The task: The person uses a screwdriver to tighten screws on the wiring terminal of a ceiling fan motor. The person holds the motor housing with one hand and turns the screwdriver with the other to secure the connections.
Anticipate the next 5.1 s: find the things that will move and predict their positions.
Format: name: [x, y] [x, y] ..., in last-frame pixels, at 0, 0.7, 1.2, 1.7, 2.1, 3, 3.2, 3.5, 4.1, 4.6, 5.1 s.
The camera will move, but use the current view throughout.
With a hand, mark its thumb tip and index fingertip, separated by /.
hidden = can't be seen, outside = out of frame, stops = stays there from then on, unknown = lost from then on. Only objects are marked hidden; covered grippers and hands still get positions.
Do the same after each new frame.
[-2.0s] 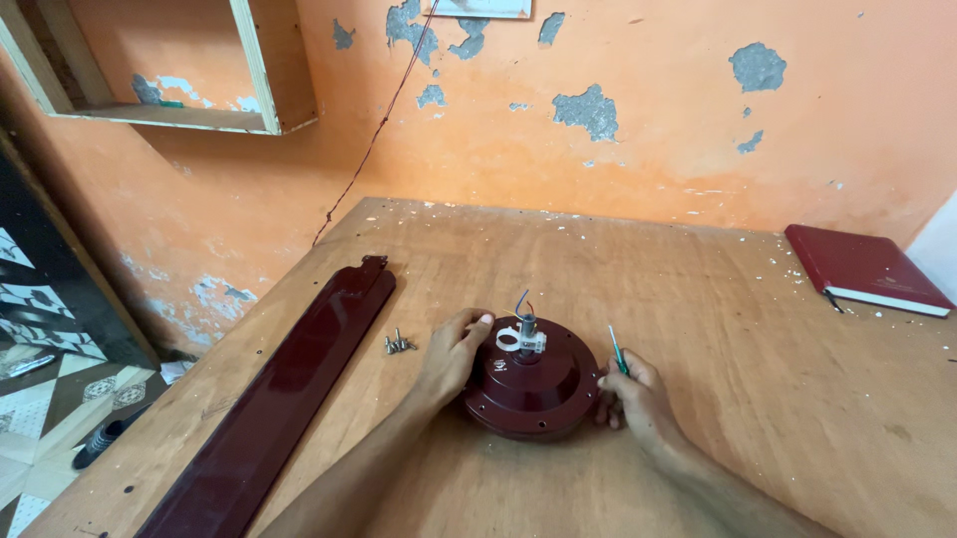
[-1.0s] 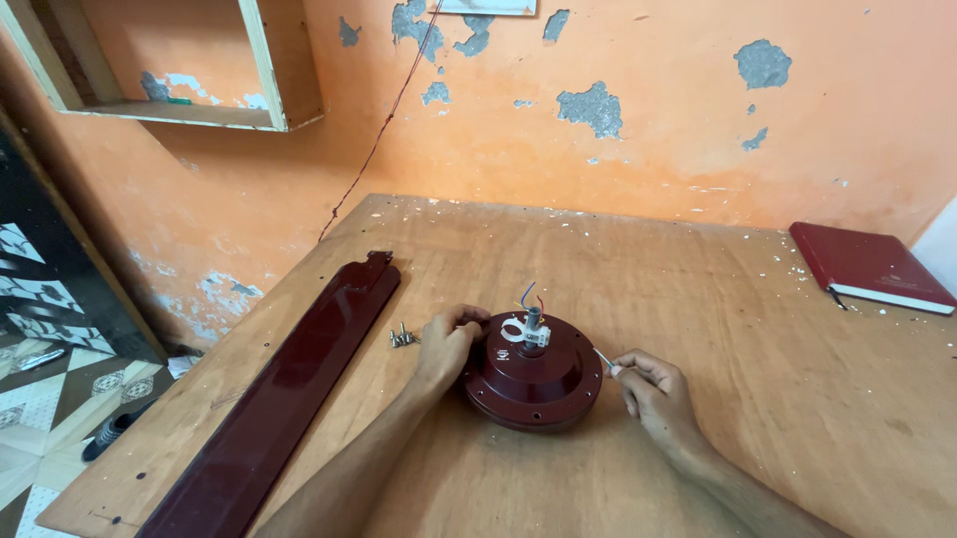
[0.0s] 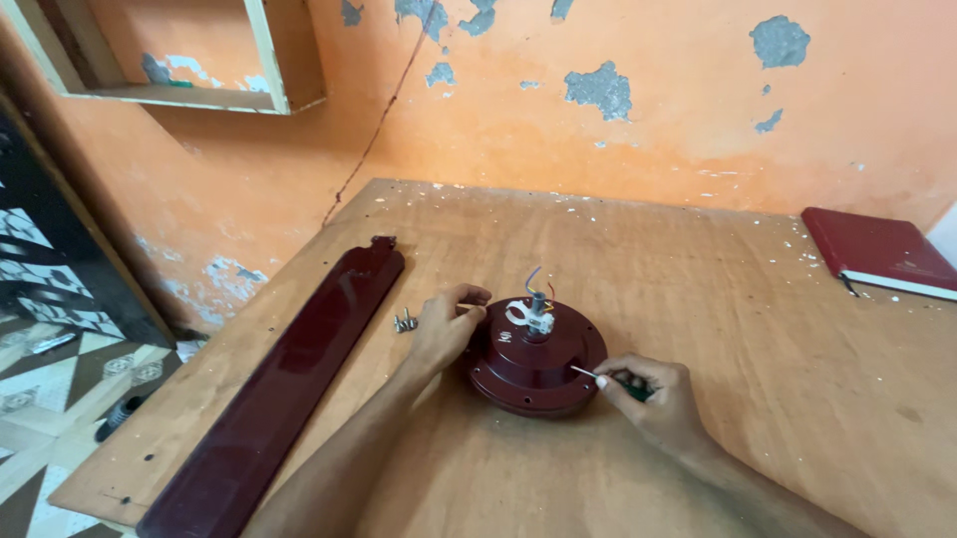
green-handled screwdriver: [616, 383] [618, 385] [613, 386] [609, 381] [589, 371] [495, 371] [493, 368] [516, 380] [647, 336] [629, 351] [613, 353]
left hand: [477, 312]/[483, 298] [484, 311]/[487, 302] [482, 308]/[488, 299] [484, 303]/[490, 301] [486, 302]/[494, 298] [476, 284]/[479, 299] [473, 281]/[476, 292] [469, 280]/[478, 286] [482, 285]/[488, 296] [484, 287]/[491, 296] [486, 293]/[492, 292]
right hand: [604, 381]/[600, 375] [605, 388]/[600, 377] [599, 389]/[596, 380] [597, 387]/[592, 380] [584, 382]/[575, 370] [522, 366]/[507, 365] [511, 360]/[506, 359] [541, 371]/[530, 372] [642, 340]/[640, 338] [622, 351]/[620, 347] [598, 355]/[597, 348]

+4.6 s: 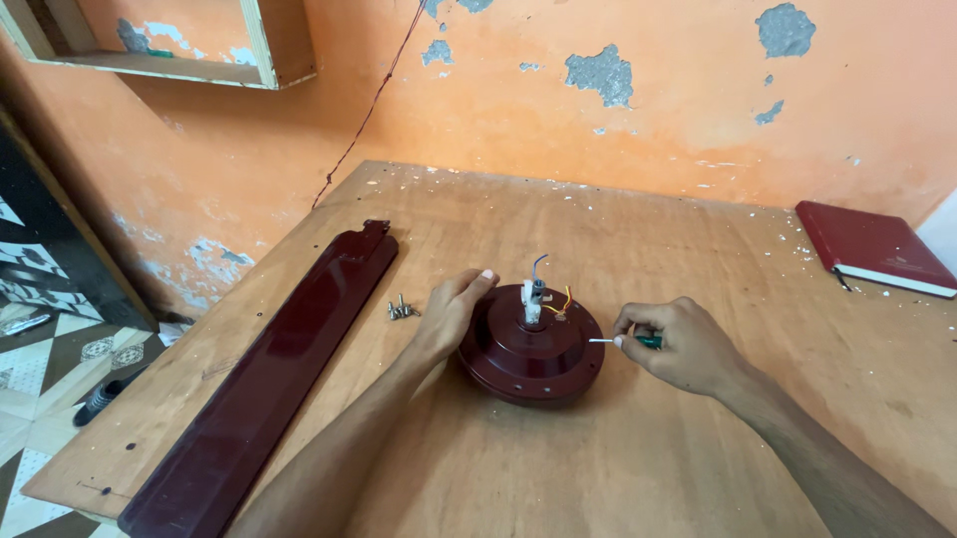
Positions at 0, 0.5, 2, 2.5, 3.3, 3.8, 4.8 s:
green-handled screwdriver: [632, 341] [617, 343] [580, 355] [579, 355] [572, 350] stops
left hand: [486, 274]/[492, 283] [488, 280]/[493, 279] [479, 281]/[472, 283] [496, 297]/[498, 284] [503, 299]/[510, 287] stops
right hand: [626, 341]/[624, 337] [601, 345]/[600, 338] [571, 355]/[559, 349] [569, 356]/[554, 350] [565, 350]/[546, 344] stops

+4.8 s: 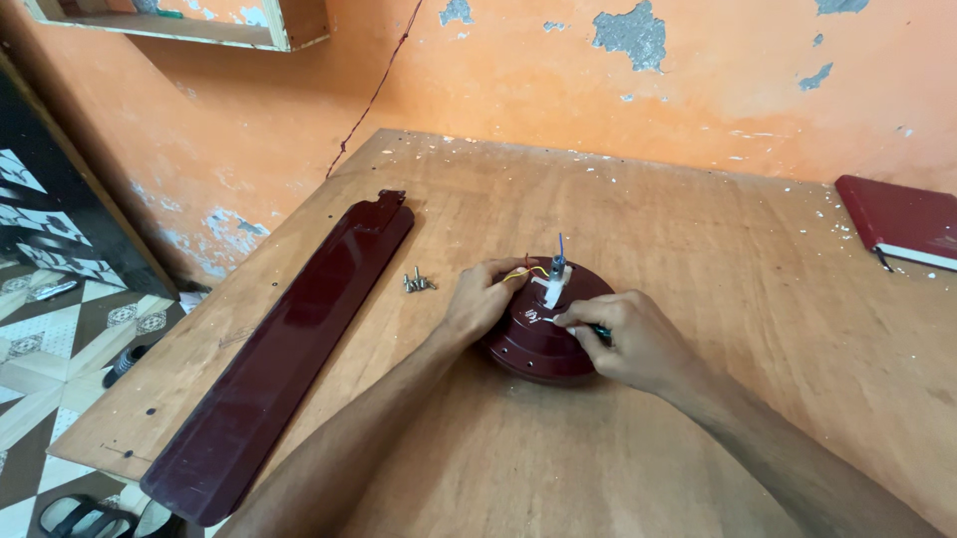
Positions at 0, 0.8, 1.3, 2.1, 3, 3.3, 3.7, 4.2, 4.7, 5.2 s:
green-handled screwdriver: [588, 327] [588, 326] [582, 323] [594, 328] [596, 331] [596, 333] [594, 332] [595, 338] [589, 343] [593, 347]
left hand: [522, 274]/[527, 264] [523, 273]/[529, 261] [524, 274]/[529, 262] [513, 276]/[510, 266] [514, 276]/[510, 271] [513, 277]/[511, 272] [513, 277]/[511, 272] [511, 281]/[507, 273] [530, 285]/[501, 273] [532, 289]/[500, 275]
right hand: [580, 331]/[561, 324] [580, 330]/[562, 323] [572, 324]/[556, 317] [582, 332]/[562, 325] [593, 337]/[568, 327] [590, 337]/[570, 332] [591, 337]/[569, 330] [590, 340]/[559, 328] [598, 340]/[570, 326] [603, 345]/[565, 327]

